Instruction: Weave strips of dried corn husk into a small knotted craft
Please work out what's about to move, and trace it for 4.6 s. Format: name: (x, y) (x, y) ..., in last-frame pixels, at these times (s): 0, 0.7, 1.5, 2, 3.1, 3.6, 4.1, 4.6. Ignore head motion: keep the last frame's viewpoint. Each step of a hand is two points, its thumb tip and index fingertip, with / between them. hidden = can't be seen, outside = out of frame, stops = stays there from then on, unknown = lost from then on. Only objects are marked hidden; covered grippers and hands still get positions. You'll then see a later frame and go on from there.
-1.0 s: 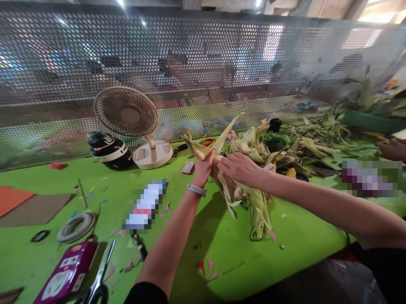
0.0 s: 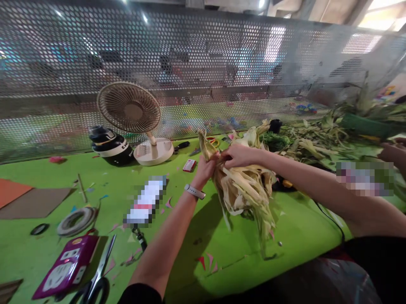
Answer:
bundle of corn husks: (242, 184) (235, 190) (230, 197) (232, 195) (237, 197) (237, 192) (242, 179) (236, 166)
pale corn husk leaf: hidden hidden hidden (239, 170) (235, 136) (259, 115) (219, 153) (180, 190)
right hand: (226, 163)/(224, 164) (234, 171)/(224, 167) (240, 189)/(226, 189) (234, 170)/(228, 169) (225, 142)/(225, 148) (251, 116)/(246, 122) unknown

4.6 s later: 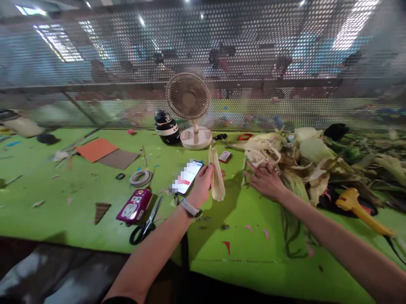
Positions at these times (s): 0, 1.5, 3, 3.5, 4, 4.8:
pale corn husk leaf: (216, 175) (240, 174) (245, 177) (242, 177) stops
left hand: (215, 164)/(216, 166) (234, 189)/(231, 184) (244, 198)/(236, 198) (235, 187)/(229, 178) (234, 186)/(233, 187) (234, 186)/(234, 189)
right hand: (251, 181)/(244, 172) (247, 162)/(243, 171) (244, 174)/(244, 177) unknown

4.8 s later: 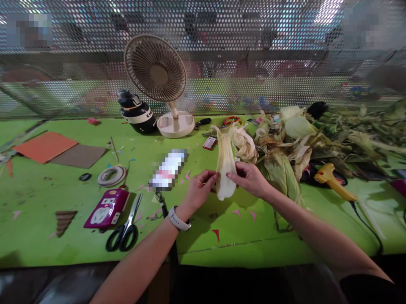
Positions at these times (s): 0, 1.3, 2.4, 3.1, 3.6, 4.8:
pale corn husk leaf: (225, 165) (228, 177) (225, 179) (224, 177) (225, 176) (235, 165)
left hand: (220, 176)/(220, 178) (223, 183)/(222, 186) (218, 186)/(220, 189) (220, 179)/(217, 187) (215, 175)/(216, 177) (199, 164)/(199, 168)
right hand: (227, 175)/(232, 178) (227, 184)/(231, 190) (224, 187)/(226, 188) (221, 182)/(227, 190) (226, 178)/(225, 181) (228, 174)/(230, 173)

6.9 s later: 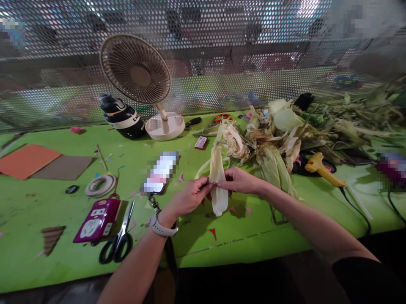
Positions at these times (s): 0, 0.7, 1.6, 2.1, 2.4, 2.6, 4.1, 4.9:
pale corn husk leaf: (218, 181) (219, 182) (217, 166) (229, 159) (232, 155) (231, 152) (217, 181) (216, 179)
left hand: (214, 185)/(216, 190) (215, 186)/(211, 195) (215, 183)/(214, 189) (202, 210)/(204, 221) unknown
right hand: (216, 186)/(216, 189) (218, 188)/(221, 192) (221, 178)/(225, 181) (234, 162)/(232, 161) (235, 156)/(238, 159) (231, 157)/(234, 160) (218, 184)/(220, 187) (221, 185)/(225, 188)

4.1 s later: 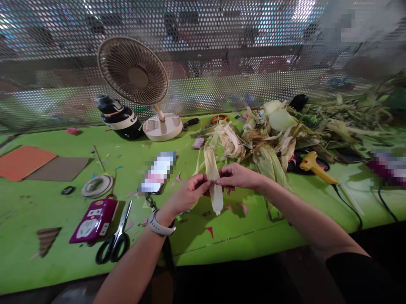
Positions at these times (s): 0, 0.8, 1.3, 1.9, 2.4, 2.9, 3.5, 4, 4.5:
pale corn husk leaf: (213, 180) (213, 178) (213, 171) (213, 177) (213, 182) (212, 181) (223, 182) (226, 166) (227, 163)
left hand: (214, 183)/(215, 185) (211, 183)/(211, 189) (210, 184)/(211, 189) (213, 184)/(214, 188) (213, 190)/(220, 186) (209, 189)/(212, 191) (208, 179)/(209, 182) (181, 178)/(179, 187) (192, 171)/(190, 176)
right hand: (215, 183)/(217, 186) (217, 184)/(221, 187) (216, 186)/(221, 187) (218, 186)/(216, 189) (218, 190)/(216, 193) (219, 189)/(221, 190) (218, 182)/(219, 183) (236, 155)/(234, 158) (231, 156)/(236, 161)

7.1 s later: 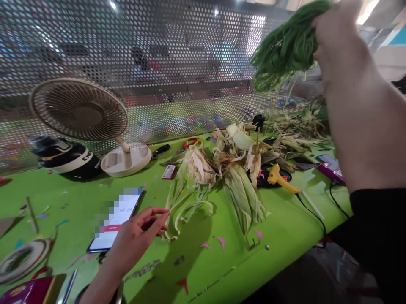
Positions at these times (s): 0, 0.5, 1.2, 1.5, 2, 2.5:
bundle of green yarn: hidden (209, 77) (201, 107) (221, 130) (214, 151) (213, 149)
left hand: (170, 216)/(169, 214) (198, 138)/(198, 134) (215, 134)/(214, 137) (181, 132)/(182, 135) (198, 148)/(203, 152) unknown

